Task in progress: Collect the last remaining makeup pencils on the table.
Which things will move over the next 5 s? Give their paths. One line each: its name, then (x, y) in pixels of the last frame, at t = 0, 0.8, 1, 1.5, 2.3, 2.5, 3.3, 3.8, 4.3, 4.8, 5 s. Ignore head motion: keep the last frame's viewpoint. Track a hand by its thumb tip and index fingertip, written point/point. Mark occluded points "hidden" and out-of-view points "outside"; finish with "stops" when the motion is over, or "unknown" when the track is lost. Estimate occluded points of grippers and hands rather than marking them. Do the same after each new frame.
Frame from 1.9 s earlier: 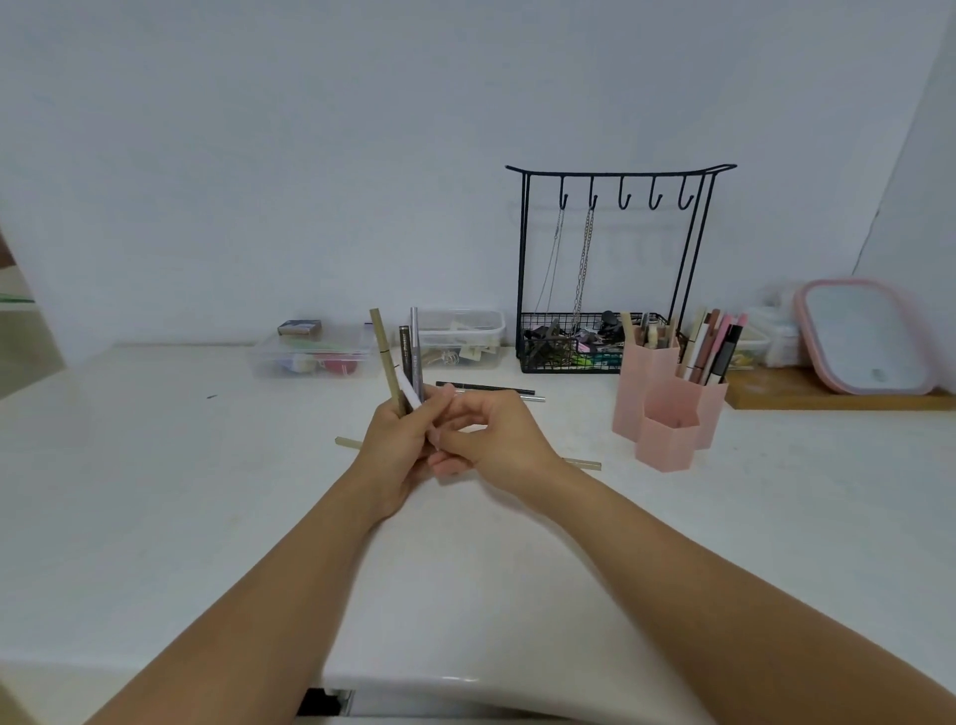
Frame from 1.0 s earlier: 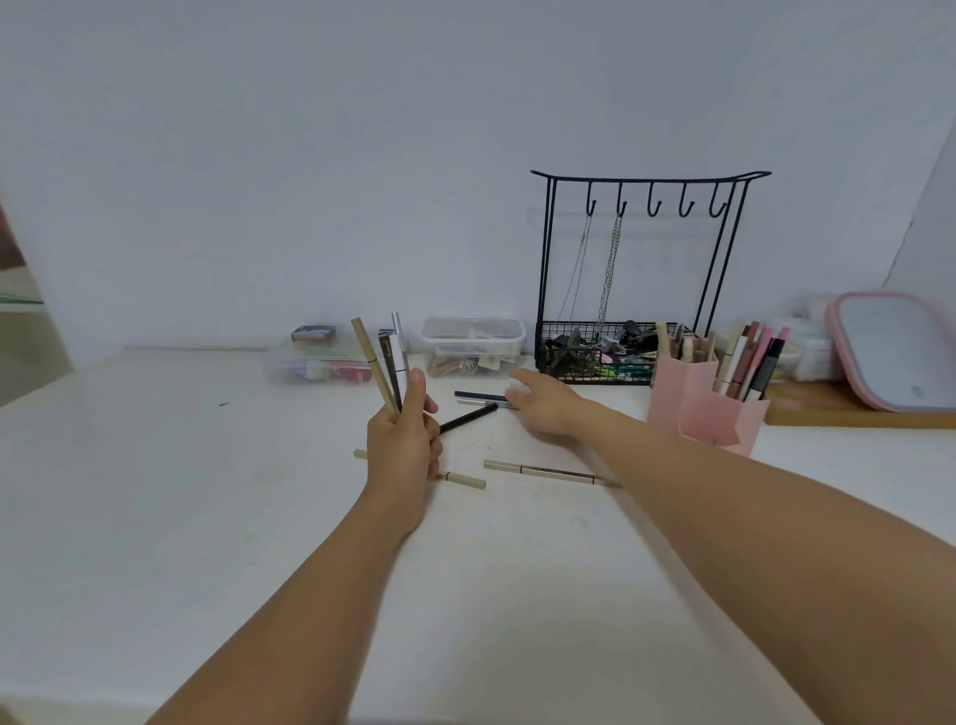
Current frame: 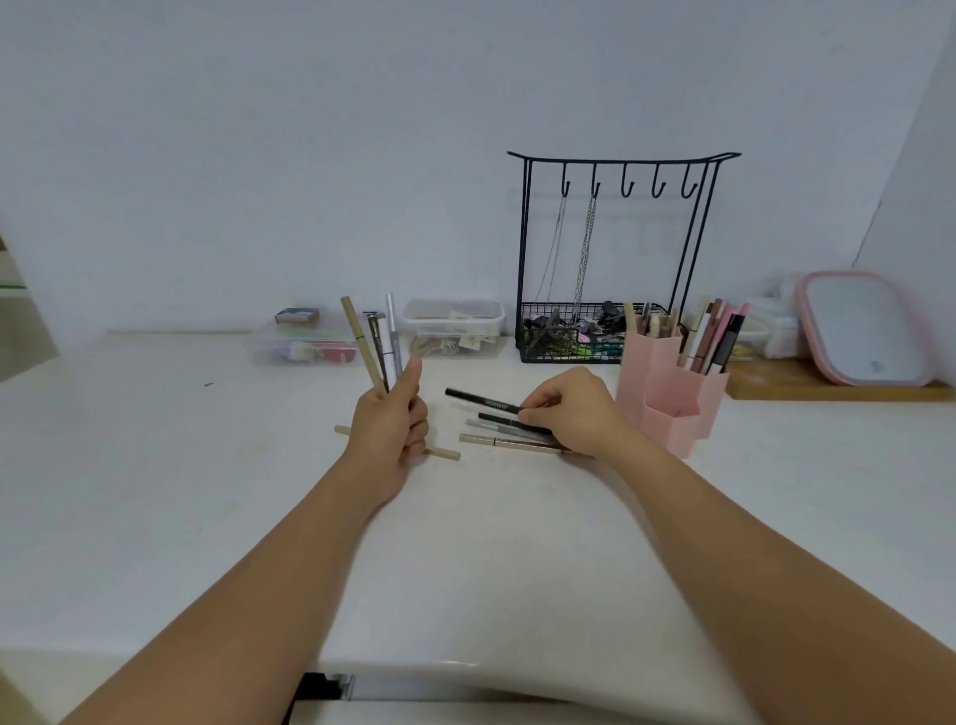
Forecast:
bunch of makeup pencils: (379, 363) (409, 365) (406, 362) (413, 367) (388, 366) (389, 365) (415, 365) (446, 378) (404, 364) stops
black makeup pencil: (500, 405) (411, 360) (409, 368) (429, 362) (404, 366) (405, 363) (420, 364) hidden hidden hidden hidden
slim navy makeup pencil: (521, 426) (521, 426) (521, 426) (521, 426) (521, 426) (522, 429) (494, 365) (455, 393) (414, 361) hidden hidden
left hand: (423, 360)/(401, 401) (467, 368)/(468, 389) (456, 368)/(449, 398) (464, 372)/(459, 405) (436, 361)/(424, 401) (439, 362)/(415, 400) (468, 374)/(428, 402) (491, 403)/(479, 425) (445, 366)/(423, 403) (453, 372)/(428, 400) (455, 370)/(423, 402)
right hand: (521, 416)/(521, 415) (437, 407)/(440, 398) (437, 408)/(444, 405) (444, 416)/(452, 423) (524, 408)/(529, 417) (528, 428)/(528, 431) (493, 354)/(484, 349) (455, 383)/(460, 381) (517, 434)/(523, 433) (540, 433)/(535, 435) (530, 417)/(531, 426)

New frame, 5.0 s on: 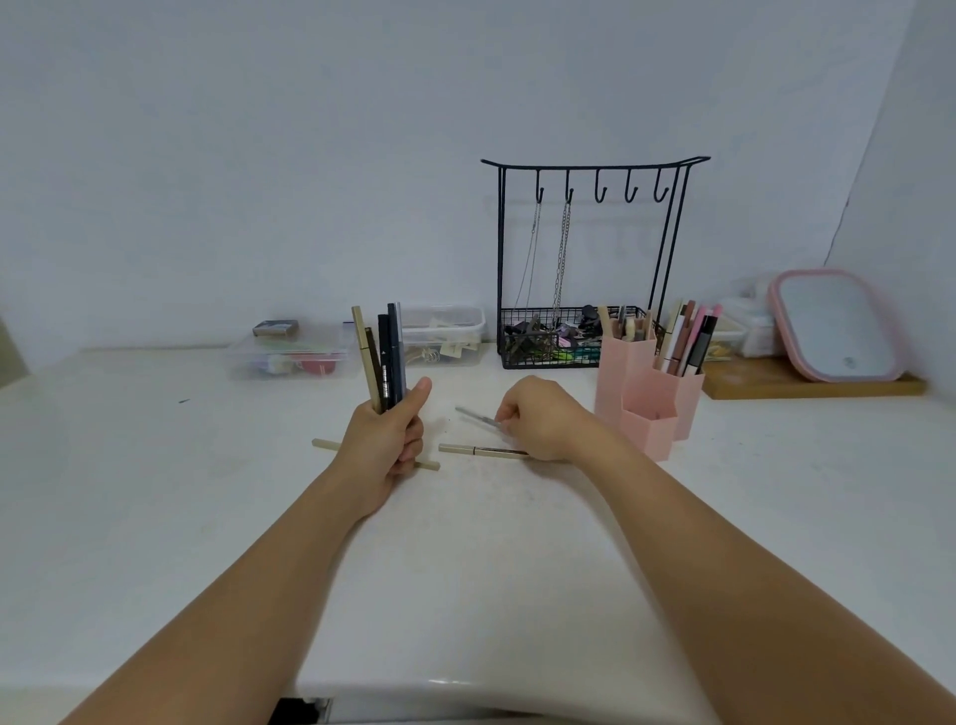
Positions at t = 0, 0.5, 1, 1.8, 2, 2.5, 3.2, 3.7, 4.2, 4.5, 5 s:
bunch of makeup pencils: (385, 377) (413, 384) (398, 378) (379, 375) (383, 375) (410, 383) (359, 374) (365, 373) (385, 373) (396, 374) (453, 386)
silver makeup pencil: (494, 423) (442, 373) (410, 369) hidden hidden hidden hidden hidden hidden hidden hidden
gold makeup pencil: (506, 453) (506, 453) (506, 453) (513, 453) (497, 419) (441, 356) hidden hidden hidden hidden hidden
gold makeup pencil: (376, 454) (376, 454) (376, 454) (376, 454) (376, 454) (376, 454) (376, 454) (469, 443) (429, 349) (395, 370) hidden
left hand: (431, 379)/(399, 412) (476, 425)/(440, 426) (441, 387)/(416, 413) (426, 377)/(409, 413) (433, 377)/(401, 411) (471, 411)/(435, 422) (404, 361)/(395, 399) (416, 377)/(388, 415) (439, 377)/(419, 409) (460, 389)/(434, 423) (448, 424)/(467, 432)
right hand: (510, 424)/(511, 433) (443, 383)/(444, 385) (451, 357)/(452, 365) (515, 459)/(528, 454) (500, 420)/(517, 435) (442, 378)/(445, 377) (436, 418)/(439, 419) (504, 448)/(503, 442) (443, 415)/(444, 413) (418, 447)/(419, 439) (394, 399)/(412, 385)

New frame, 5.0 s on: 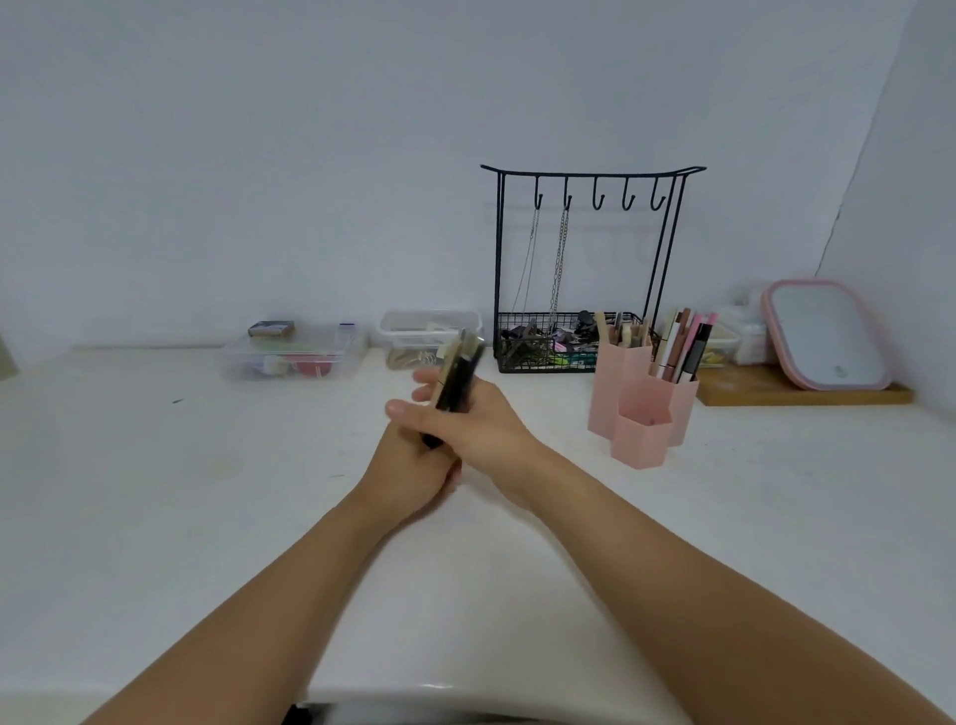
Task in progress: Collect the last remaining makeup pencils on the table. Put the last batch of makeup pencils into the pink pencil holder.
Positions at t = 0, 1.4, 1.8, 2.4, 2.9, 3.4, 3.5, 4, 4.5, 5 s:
bunch of makeup pencils: (451, 390) (545, 420) (500, 442) (520, 372) (520, 397) (516, 398) (519, 401) (533, 410) (608, 373) (596, 355)
pink pencil holder: (641, 405) (580, 395) (480, 423) (474, 437) (476, 436) (476, 436) (477, 436) (480, 434) (562, 391) (558, 368)
left hand: (445, 428)/(464, 436) (483, 428)/(470, 410) (479, 430)/(469, 411) (475, 422)/(471, 404) (477, 424)/(458, 394) (477, 425)/(456, 390) (479, 425)/(452, 390) (479, 427)/(450, 408) (471, 432)/(462, 401) (476, 437)/(466, 413)
right hand: (393, 403)/(410, 389) (535, 429)/(554, 443) (486, 472)/(522, 486) (483, 338)/(485, 400) (469, 376)/(499, 359) (485, 357)/(510, 318) (483, 358)/(538, 301) (471, 482)/(476, 408) (555, 417)/(586, 386) (535, 393)/(578, 392)

